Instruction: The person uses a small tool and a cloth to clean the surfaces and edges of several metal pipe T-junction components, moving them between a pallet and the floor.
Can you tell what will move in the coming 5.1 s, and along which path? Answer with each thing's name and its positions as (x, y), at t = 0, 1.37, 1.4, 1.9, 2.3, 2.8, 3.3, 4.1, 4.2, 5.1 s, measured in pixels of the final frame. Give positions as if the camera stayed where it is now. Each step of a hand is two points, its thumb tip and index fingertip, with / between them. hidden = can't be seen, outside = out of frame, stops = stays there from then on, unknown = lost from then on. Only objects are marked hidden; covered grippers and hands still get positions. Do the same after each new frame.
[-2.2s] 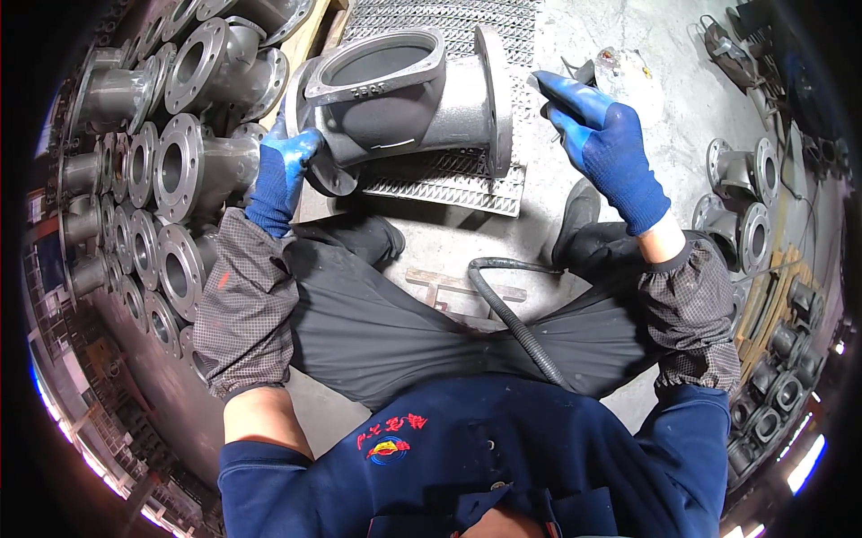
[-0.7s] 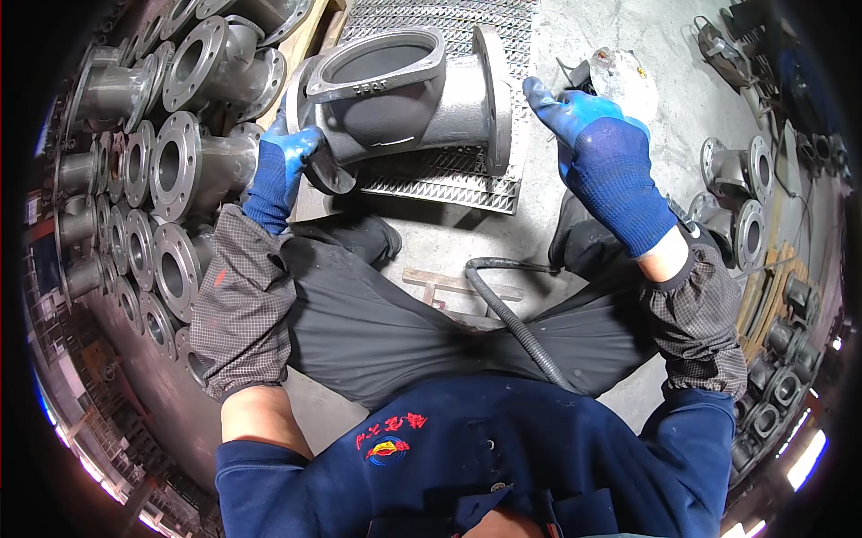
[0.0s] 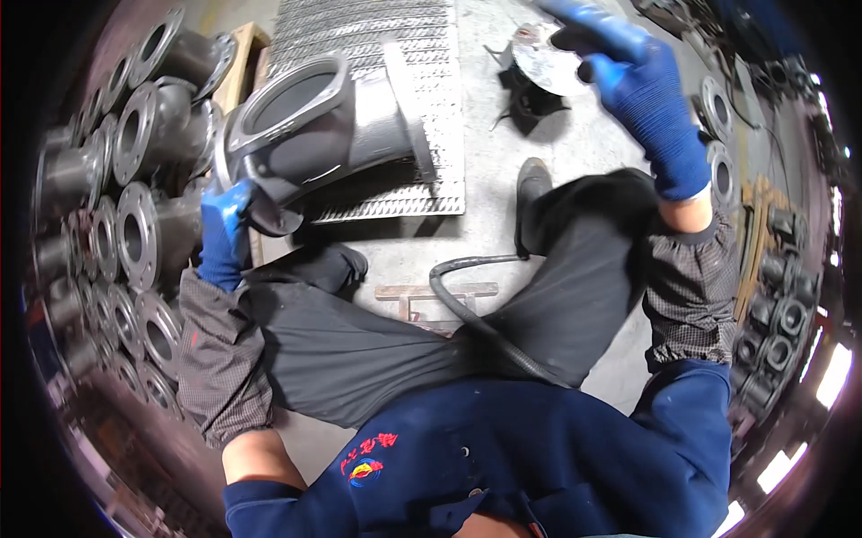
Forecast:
gray flanged metal T-junction pipe: (327, 141) (315, 139) (315, 139) (316, 139) (316, 139) (317, 140) (312, 148) (311, 148) (310, 149) (315, 140)
long thin metal spatula tool: (626, 74) (617, 119) (616, 119) (614, 125) (604, 136) (616, 130) (612, 91) (617, 88) (618, 93) (615, 138)
left hand: (250, 185)/(262, 174) (220, 196)/(233, 193) (222, 195)/(232, 190) (228, 196)/(236, 191) (226, 197)/(235, 192) (229, 197)/(236, 187) (230, 201)/(230, 186) (228, 203)/(231, 187) (227, 204)/(231, 189) (225, 197)/(238, 192)
right hand: (593, 47)/(556, 9) (600, 99)/(592, 85) (599, 99)/(592, 85) (596, 112)/(587, 95) (590, 130)/(577, 105) (602, 119)/(591, 95) (602, 77)/(590, 61) (602, 70)/(591, 57) (604, 80)/(589, 68) (599, 117)/(584, 105)

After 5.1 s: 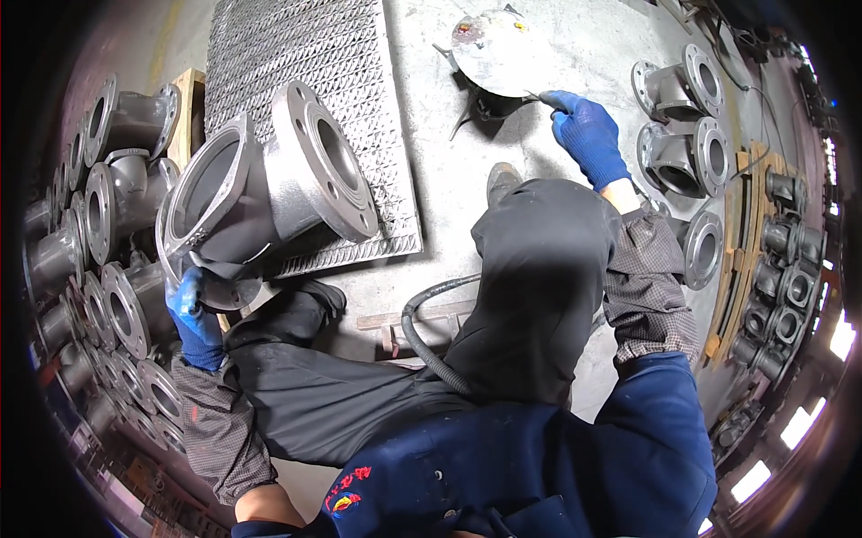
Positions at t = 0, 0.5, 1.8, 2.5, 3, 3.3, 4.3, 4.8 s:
long thin metal spatula tool: (586, 132) (589, 130) (582, 129) (568, 133) (584, 131) stops
right hand: (565, 110)/(547, 98) (565, 106)/(551, 91) (561, 106)/(548, 90) (544, 123)/(537, 99) (563, 113)/(544, 90) (564, 107)/(545, 88) (558, 110)/(544, 94) (558, 113)/(547, 94)

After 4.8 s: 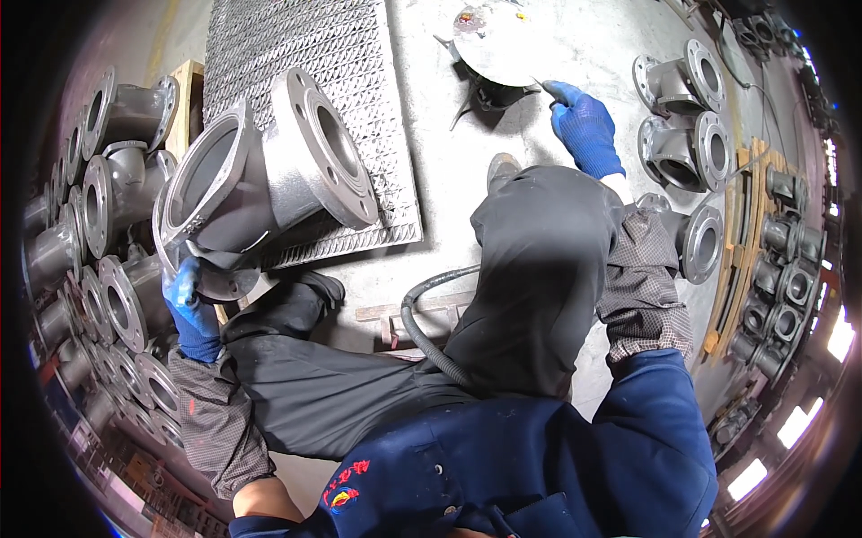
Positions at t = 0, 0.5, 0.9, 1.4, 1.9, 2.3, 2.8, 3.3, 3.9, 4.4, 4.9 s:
long thin metal spatula tool: (583, 121) (574, 126) (582, 123) (589, 122) (590, 123) (593, 121) (588, 126) (534, 68) (460, 120) (453, 112) (444, 104)
left hand: (185, 267)/(196, 257) (185, 268)/(196, 258) (184, 270)/(193, 258) (185, 268)/(193, 251) (185, 267)/(193, 254) (183, 267)/(194, 253) (182, 267)/(195, 253) (196, 254)/(201, 274) (201, 239)/(202, 233) (199, 244)/(200, 232) (201, 244)/(195, 228)
right hand: (561, 104)/(550, 86) (555, 117)/(543, 87) (565, 109)/(544, 83) (570, 103)/(547, 80) (570, 104)/(548, 83) (571, 102)/(552, 81) (567, 108)/(550, 88) (520, 71)/(446, 34) (422, 116)/(350, 108) (416, 111)/(353, 98) (418, 96)/(334, 110)

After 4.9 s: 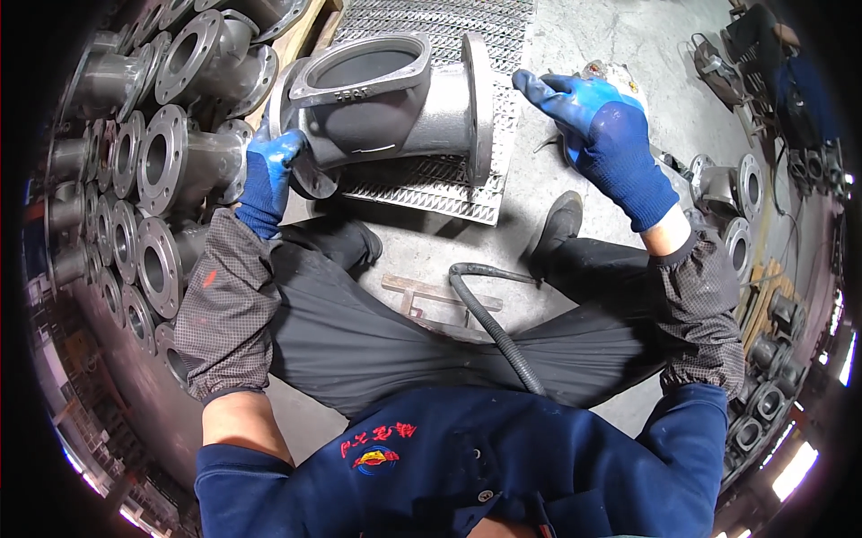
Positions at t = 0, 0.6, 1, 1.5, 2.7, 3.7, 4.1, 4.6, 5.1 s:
gray flanged metal T-junction pipe: (382, 116) (383, 117) (383, 117) (382, 117) (380, 119) (386, 114) (386, 112) (392, 96) (357, 132)
long thin metal spatula tool: (593, 118) (594, 113) (593, 116) (598, 123) (598, 123) (555, 169) (515, 163) (510, 148) (488, 169)
left hand: (294, 133)/(291, 118) (294, 135)/(295, 115) (290, 126)/(295, 129) (292, 136)/(296, 138) (293, 138)/(293, 132) (305, 129)/(316, 120) (273, 98)/(313, 82) (276, 75)/(312, 68) (242, 129)/(250, 98)
right hand: (571, 105)/(519, 80) (569, 103)/(518, 77) (573, 115)/(520, 78) (572, 110)/(524, 88) (552, 108)/(514, 83) (534, 136)/(514, 137) (510, 110)/(494, 110) (511, 82)/(491, 94) (460, 93)/(449, 90)

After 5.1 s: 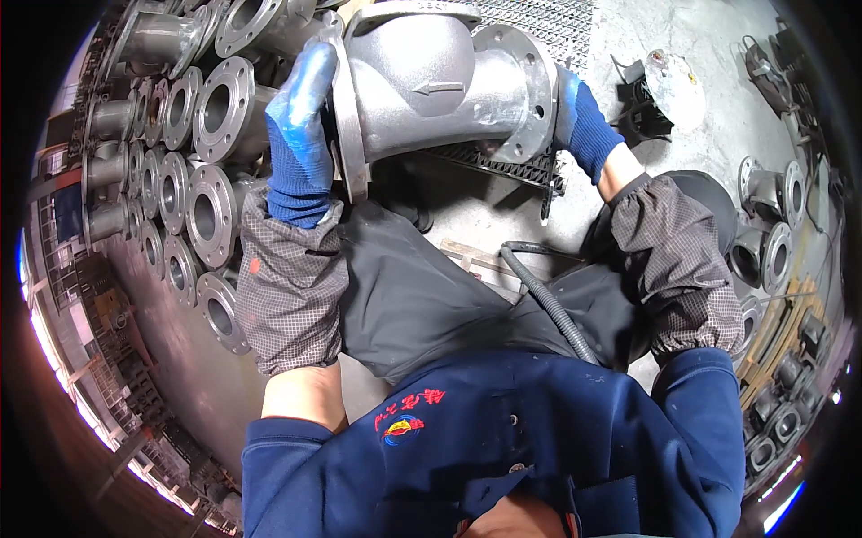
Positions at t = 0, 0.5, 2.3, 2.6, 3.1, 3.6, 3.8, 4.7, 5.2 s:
gray flanged metal T-junction pipe: (438, 91) (448, 82) (449, 92) (451, 89) (486, 85) (474, 67) (485, 50) (468, 41) (479, 37)
long thin metal spatula tool: (558, 141) (562, 129) (576, 123) (612, 116) (641, 164) (574, 274) (564, 277) (542, 137) (533, 135)
left hand: (326, 74)/(333, 47) (384, 86)/(375, 26) (371, 98)/(377, 58) (370, 96)/(387, 72) (456, 129)/(417, 20) (419, 30)/outside outside outside outside
right hand: (534, 65)/(521, 63) (541, 78)/(548, 60) (580, 54)/(547, 62) (601, 48)/(574, 58) (640, 91)/(603, 103) (577, 221)/(556, 201) (563, 233)/(543, 219) (537, 116)/(541, 86) (528, 112)/(534, 83)

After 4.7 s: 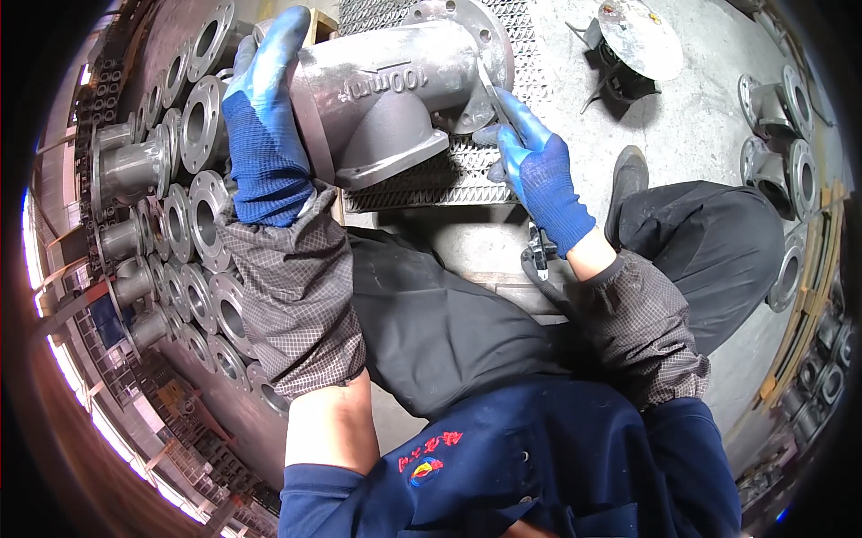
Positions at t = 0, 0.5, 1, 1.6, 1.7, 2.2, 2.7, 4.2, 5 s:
gray flanged metal T-junction pipe: (391, 91) (389, 91) (389, 90) (391, 91) (389, 94) (405, 123) (413, 123) (418, 118) (381, 110)
long thin metal spatula tool: (516, 152) (507, 152) (495, 147) (500, 123) (520, 137) (562, 189) (540, 192) (632, 129) (619, 47)
left hand: (279, 39)/(283, 14) (333, 69)/(312, 10) (348, 80)/(307, 7) (315, 66)/(307, 13) (317, 75)/(308, 19) (333, 156)/(265, 110) (365, 177)/(281, 114) (344, 103)/(363, 54) (340, 90)/(275, 52)
right hand: (501, 132)/(497, 96) (492, 130)/(489, 95) (484, 132)/(484, 97) (487, 90)/(491, 59) (507, 111)/(510, 77) (543, 176)/(536, 135) (523, 172)/(523, 134) (615, 62)/(594, 30) outside

